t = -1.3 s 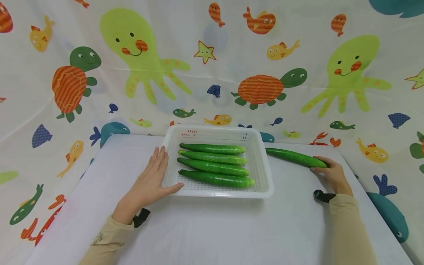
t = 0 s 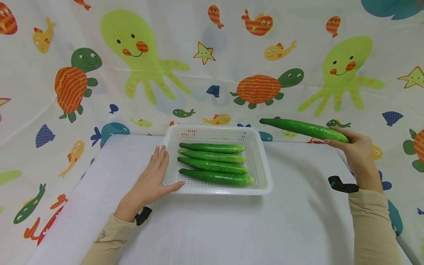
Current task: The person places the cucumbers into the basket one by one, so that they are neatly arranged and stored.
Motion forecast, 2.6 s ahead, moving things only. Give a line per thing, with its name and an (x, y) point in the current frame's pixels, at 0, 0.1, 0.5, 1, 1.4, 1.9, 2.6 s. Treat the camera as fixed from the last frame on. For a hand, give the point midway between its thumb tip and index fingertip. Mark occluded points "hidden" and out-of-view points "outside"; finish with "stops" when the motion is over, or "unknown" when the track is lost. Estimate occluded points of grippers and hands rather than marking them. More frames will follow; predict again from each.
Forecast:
long green cucumber: (305, 129) (302, 125) (282, 119) (242, 130) (218, 160) (219, 175) (217, 185)
right hand: (326, 133) (324, 130) (310, 124) (270, 136) (241, 161) (234, 174) (234, 176)

